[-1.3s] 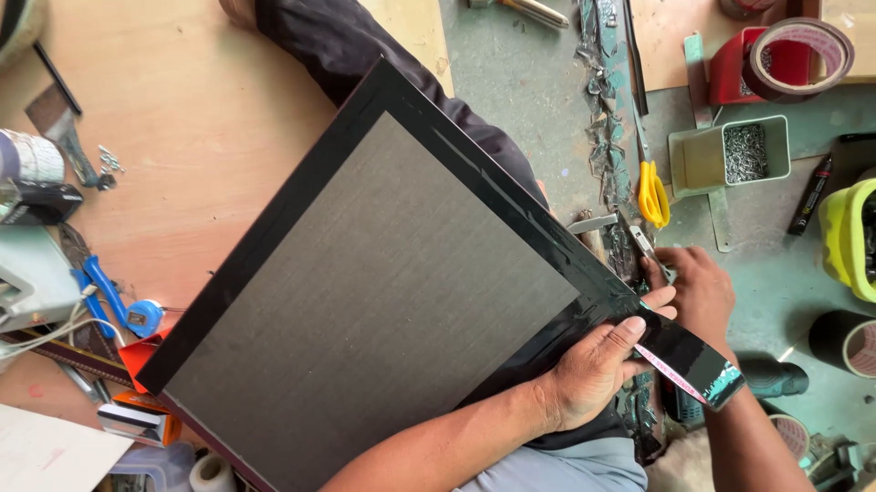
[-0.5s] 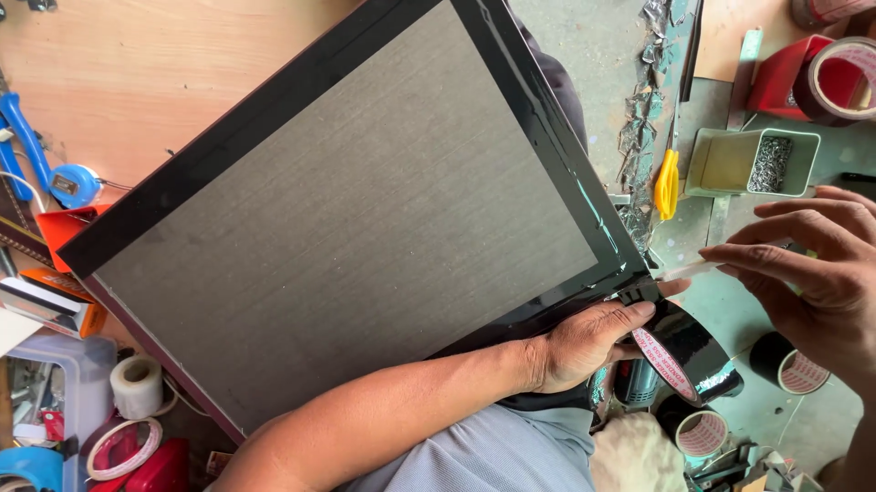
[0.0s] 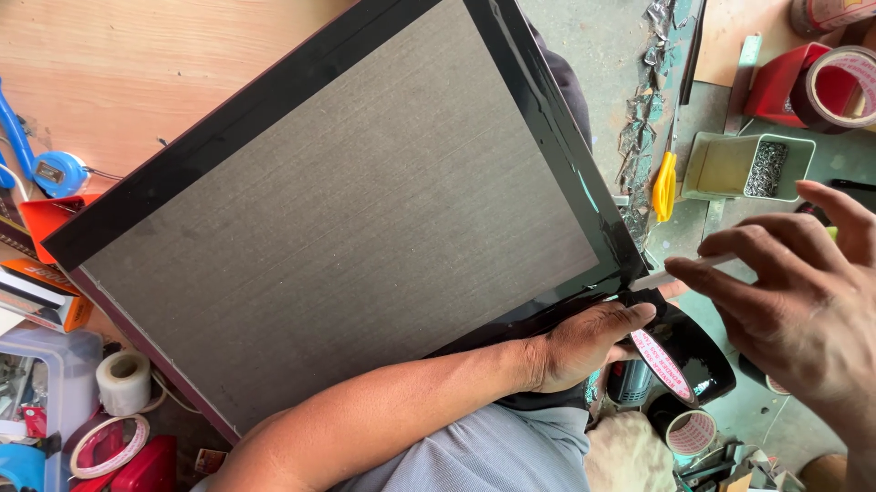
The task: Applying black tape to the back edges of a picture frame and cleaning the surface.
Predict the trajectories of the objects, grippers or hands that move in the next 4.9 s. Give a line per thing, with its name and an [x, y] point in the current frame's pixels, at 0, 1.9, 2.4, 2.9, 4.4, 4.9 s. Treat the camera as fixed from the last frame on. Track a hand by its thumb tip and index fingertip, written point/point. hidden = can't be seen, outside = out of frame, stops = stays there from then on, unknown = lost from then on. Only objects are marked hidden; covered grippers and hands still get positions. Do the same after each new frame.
picture frame with grey backing: [342, 212] [259, 167] [303, 174] [382, 232] [415, 233] [415, 233]
black tape roll: [680, 358] [343, 365] [59, 62] [286, 134] [619, 313] [609, 338]
white utility knife: [677, 273] hidden hidden hidden [677, 252] [677, 252]
left hand: [648, 304]/[681, 289] [260, 353]/[323, 297] outside [222, 45]/[282, 21] [429, 29]/[424, 39] outside

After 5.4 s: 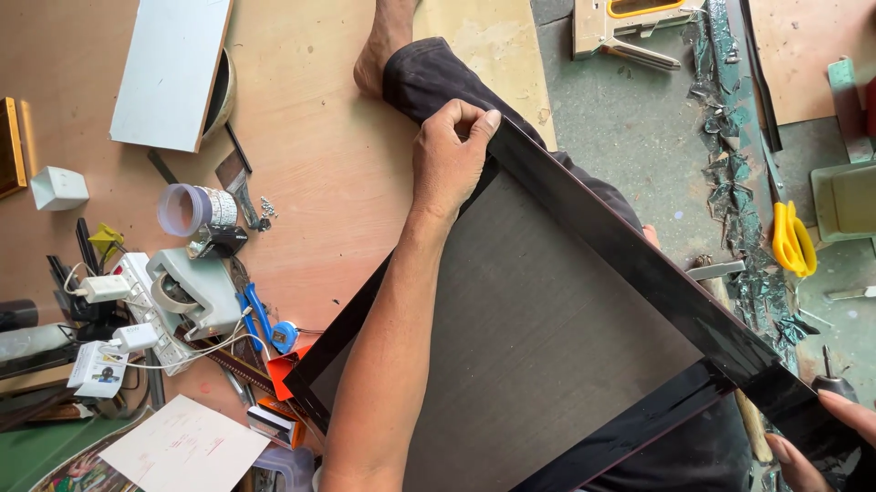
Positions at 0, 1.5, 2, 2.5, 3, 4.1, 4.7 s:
picture frame with grey backing: [527, 342] [525, 344] [533, 346] [529, 346] [536, 335] [536, 335] [530, 315]
black tape roll: [821, 437] [793, 435] [803, 439] [801, 434] [779, 423] [778, 375] [774, 379]
left hand: [494, 111]/[488, 127] [494, 134]/[494, 123] [498, 134]/[497, 128] [496, 139]/[495, 134] [586, 241]/[551, 129] [664, 340]/[637, 230] [534, 158]/[503, 115]
right hand: [768, 434]/[824, 410] [756, 453]/[809, 401] [756, 443]/[798, 399] [748, 442]/[789, 396] [751, 428]/[785, 389] [755, 397]/[778, 360] [743, 393]/[771, 347]

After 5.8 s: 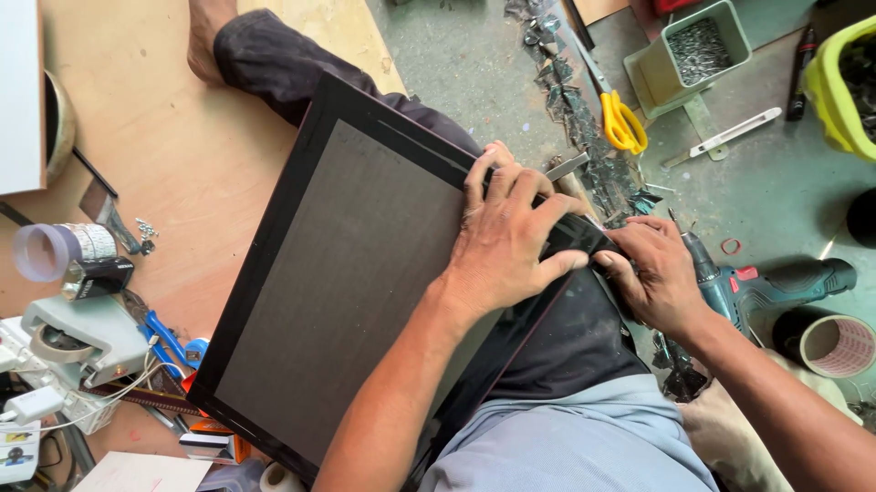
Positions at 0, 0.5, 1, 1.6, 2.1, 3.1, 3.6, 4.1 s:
picture frame with grey backing: [383, 280] [392, 280] [388, 296] [367, 299] [365, 312] stops
black tape roll: [606, 253] [604, 240] [605, 246] [666, 264] [664, 274] [672, 277] [661, 287] [639, 325]
white utility knife: [728, 135] [728, 135] [728, 135] [728, 135] [709, 168] [644, 203] [636, 203] [634, 220]
left hand: [585, 260]/[579, 203] [597, 226]/[587, 212] [621, 297]/[607, 296] [605, 254]/[620, 230] [602, 266]/[621, 227] [603, 260]/[635, 229] [605, 266]/[639, 236] [624, 291]/[657, 268]
right hand: [599, 257]/[601, 238] [607, 255]/[606, 234] [623, 254]/[623, 246] [688, 194]/[685, 202] [714, 175]/[714, 161] [664, 224]/[599, 227] [661, 221]/[610, 212] [660, 243]/[644, 211]

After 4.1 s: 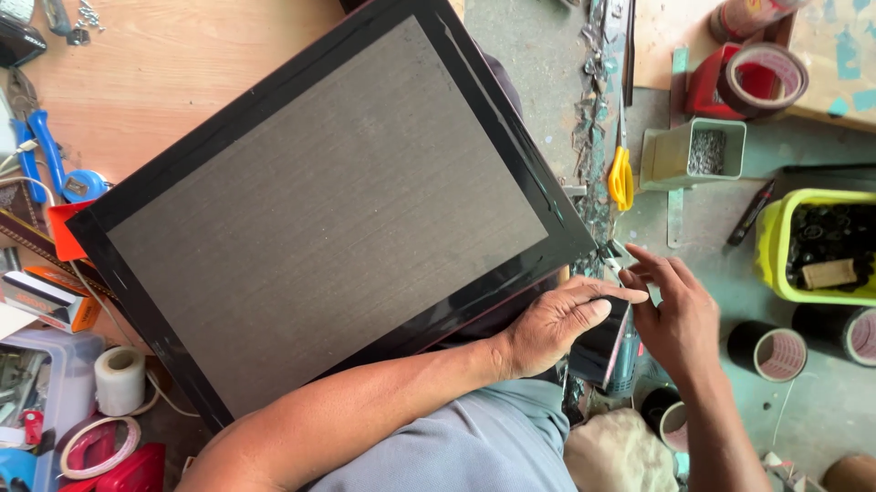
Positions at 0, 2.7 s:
beige cleaning cloth: [619, 454] [618, 251]
left hand: [604, 306]/[636, 298] [176, 269]/[103, 302]
right hand: [631, 281]/[632, 248] [619, 277]/[629, 269]

